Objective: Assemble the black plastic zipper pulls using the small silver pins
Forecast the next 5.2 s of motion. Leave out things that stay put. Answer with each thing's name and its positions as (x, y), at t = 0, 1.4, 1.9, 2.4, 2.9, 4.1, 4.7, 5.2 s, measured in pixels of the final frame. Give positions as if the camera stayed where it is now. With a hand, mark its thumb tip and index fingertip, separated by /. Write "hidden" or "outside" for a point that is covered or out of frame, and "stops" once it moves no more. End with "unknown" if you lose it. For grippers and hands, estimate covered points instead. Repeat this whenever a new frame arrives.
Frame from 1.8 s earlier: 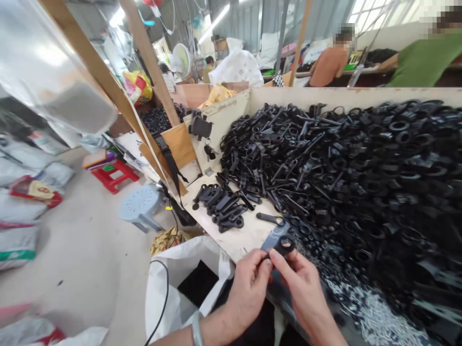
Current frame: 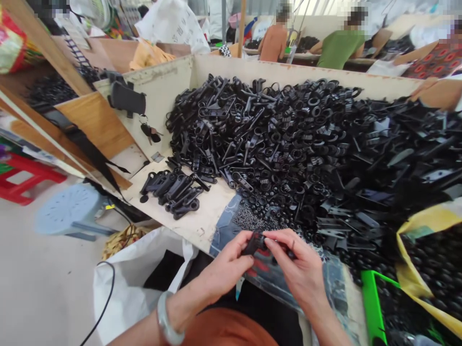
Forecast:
black plastic zipper pull with loop end: (252, 245) (232, 270) (224, 284) (234, 270) (229, 270) (241, 240) (233, 239) (224, 238)
left hand: (258, 261)/(267, 244) (233, 275)/(236, 252) (235, 279)/(240, 277) (248, 269)/(245, 268) (242, 271)/(240, 265) (235, 240)/(241, 243) (236, 239)/(237, 245) (238, 237)/(235, 252)
right hand: (268, 241)/(262, 239) (243, 268)/(237, 258) (243, 277)/(232, 261) (245, 254)/(237, 247) (238, 262)/(231, 252) (266, 234)/(262, 238) (276, 250)/(269, 249) (254, 244)/(249, 247)

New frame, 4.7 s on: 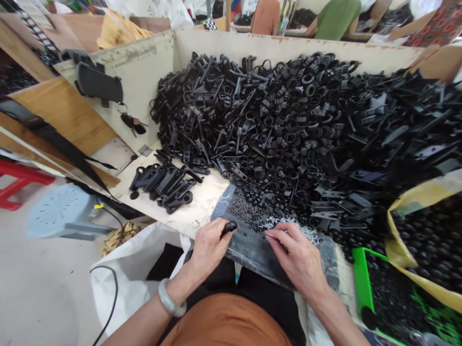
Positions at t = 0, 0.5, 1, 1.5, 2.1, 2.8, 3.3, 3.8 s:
black plastic zipper pull with loop end: (227, 229) (218, 229) (224, 236) (219, 239) (232, 242) (230, 246) (231, 247) (228, 237)
small silver pin: hidden (243, 228) (240, 237) (235, 239) (247, 243) (236, 243) hidden hidden
left hand: (230, 228)/(232, 234) (232, 226)/(230, 241) (239, 234)/(236, 245) (240, 238)/(233, 244) (249, 240)/(240, 248) (235, 275)/(232, 254) (236, 268)/(233, 254) (233, 240)/(234, 247)
right hand: (269, 236)/(264, 235) (248, 232)/(243, 235) (246, 237)/(241, 238) (241, 240)/(237, 244) (249, 244)/(246, 243) (241, 246)/(235, 242) (244, 245)/(235, 248) (241, 250)/(227, 237)

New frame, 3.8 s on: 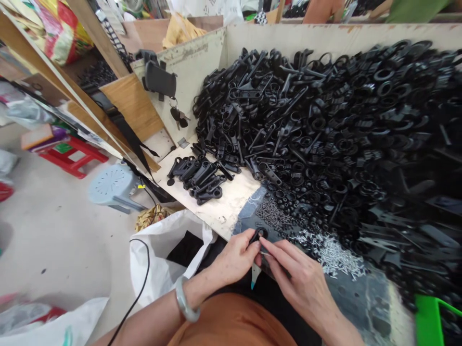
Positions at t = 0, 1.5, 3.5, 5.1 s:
black plastic zipper pull with loop end: (258, 238) (256, 239) (248, 257) (245, 250)
left hand: (263, 243)/(262, 250) (260, 242)/(258, 247) (268, 256)/(267, 240) (262, 243)/(260, 243)

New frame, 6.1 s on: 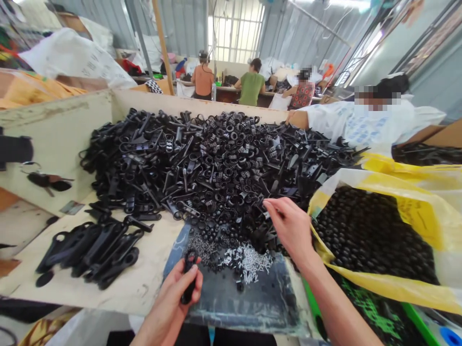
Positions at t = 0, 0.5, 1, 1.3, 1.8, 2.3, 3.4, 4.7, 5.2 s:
black plastic zipper pull with loop end: (189, 278) (195, 279) (201, 277) (189, 279) (189, 275) (190, 276) (193, 287) (125, 260) (130, 274)
black plastic zipper pull with loop end: hidden hidden hidden hidden hidden hidden hidden (189, 215) (189, 277)
flat black plastic cover strip: hidden hidden hidden (206, 283) (193, 279) (193, 294) hidden hidden hidden
left hand: (203, 263)/(202, 261) (212, 272)/(206, 261) (216, 280)/(209, 269) (192, 273)/(198, 264) (195, 276)/(200, 269) (192, 277)/(198, 271) (187, 304)/(198, 290) (119, 276)/(133, 258) (182, 270)/(191, 259)
right hand: (263, 207)/(259, 209) (210, 279)/(201, 275) (225, 286)/(219, 286) (217, 290)/(212, 281) (203, 297)/(196, 287) (201, 303)/(193, 292) (189, 297)/(190, 287) (192, 217)/(194, 215) (196, 296)/(196, 296)

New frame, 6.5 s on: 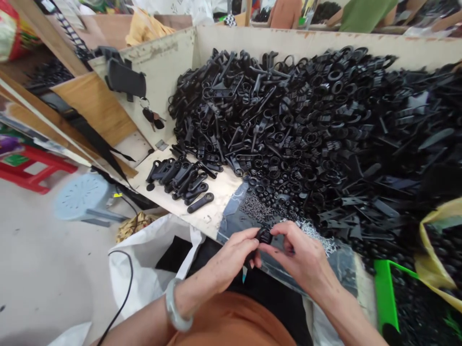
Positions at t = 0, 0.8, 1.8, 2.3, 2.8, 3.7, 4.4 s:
black plastic zipper pull with loop end: (256, 248) (257, 250) (244, 254) (227, 279) (233, 235) (240, 221) (234, 231)
black plastic ring insert: (265, 235) (263, 244) (247, 250) hidden hidden hidden hidden
small silver pin: hidden hidden hidden hidden hidden (265, 225) (254, 231)
right hand: (264, 242)/(270, 236) (267, 253)/(267, 246) (252, 251)/(244, 240) (247, 259)/(234, 249) (266, 221)/(264, 226) (271, 226)/(266, 228) (258, 232)/(254, 235)

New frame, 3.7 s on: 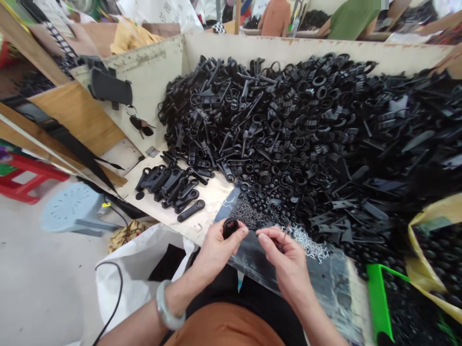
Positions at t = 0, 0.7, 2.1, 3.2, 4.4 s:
black plastic zipper pull with loop end: (230, 230) (224, 240) (233, 260) (239, 248) (239, 248)
small silver pin: (256, 233) (243, 240) (244, 253) hidden hidden
left hand: (248, 227)/(246, 234) (242, 237)/(239, 243) (246, 259)/(243, 252) (252, 243)/(245, 242) (240, 262)/(245, 247)
right hand: (260, 234)/(257, 236) (247, 241)/(244, 244) (250, 253)/(247, 251) (254, 248)/(254, 245) (244, 249)/(244, 251)

